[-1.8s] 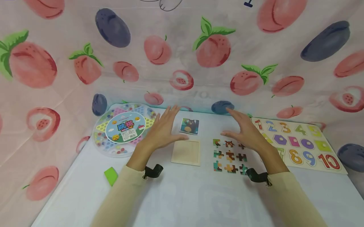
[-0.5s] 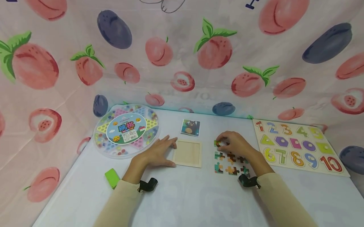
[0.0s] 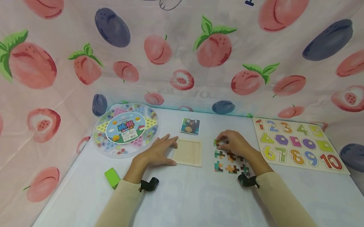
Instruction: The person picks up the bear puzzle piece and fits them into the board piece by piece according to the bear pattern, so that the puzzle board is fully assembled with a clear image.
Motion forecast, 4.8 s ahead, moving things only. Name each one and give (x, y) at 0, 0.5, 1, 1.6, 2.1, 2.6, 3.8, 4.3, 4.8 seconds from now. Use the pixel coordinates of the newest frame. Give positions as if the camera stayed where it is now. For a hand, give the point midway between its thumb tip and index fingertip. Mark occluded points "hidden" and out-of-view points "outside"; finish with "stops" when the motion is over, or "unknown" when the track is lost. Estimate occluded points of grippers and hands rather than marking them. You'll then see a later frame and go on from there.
light green corner puzzle piece: (217, 143) (213, 141) (199, 145) (190, 146) (185, 144) stops
right hand: (218, 145) (215, 141) (201, 145) (191, 146) (186, 144) (183, 144) (184, 144) (185, 142) (203, 134)

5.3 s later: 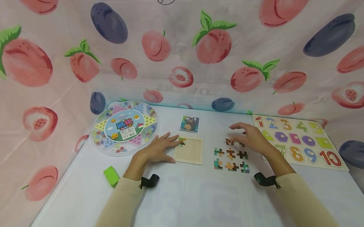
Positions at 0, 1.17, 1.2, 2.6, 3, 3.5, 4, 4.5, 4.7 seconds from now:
brown bear face puzzle piece: (230, 142) (229, 141) (229, 141) (216, 134) (201, 138) (191, 141) stops
right hand: (230, 132) (231, 141) (231, 141) (217, 134) (201, 138) (190, 141) stops

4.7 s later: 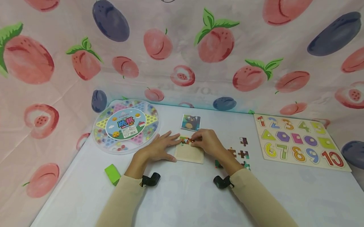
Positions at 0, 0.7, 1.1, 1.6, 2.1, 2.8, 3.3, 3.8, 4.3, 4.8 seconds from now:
right hand: (191, 142) (191, 142) (191, 142) (192, 142) (203, 135) (241, 134) (243, 140) (243, 141) (243, 139) (239, 138)

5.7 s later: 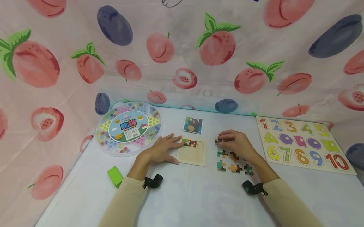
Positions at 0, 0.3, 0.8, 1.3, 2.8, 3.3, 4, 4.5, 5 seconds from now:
dark brown corner puzzle piece: (219, 141) (207, 142) (202, 144) stops
right hand: (219, 141) (208, 143) (202, 144) (199, 145) (200, 146) (209, 141) (223, 151) stops

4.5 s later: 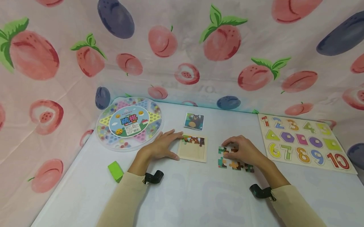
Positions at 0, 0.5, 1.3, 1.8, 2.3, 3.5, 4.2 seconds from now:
teal green edge puzzle piece: (222, 150) (222, 150) (218, 143) (209, 146) (196, 147) (184, 145) (184, 145)
right hand: (224, 151) (223, 151) (221, 145) (211, 146) (198, 146) (186, 145) (186, 146)

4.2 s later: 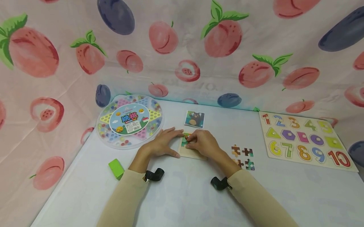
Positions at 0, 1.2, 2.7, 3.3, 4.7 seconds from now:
right hand: (187, 144) (188, 144) (192, 142) (228, 139) (234, 152)

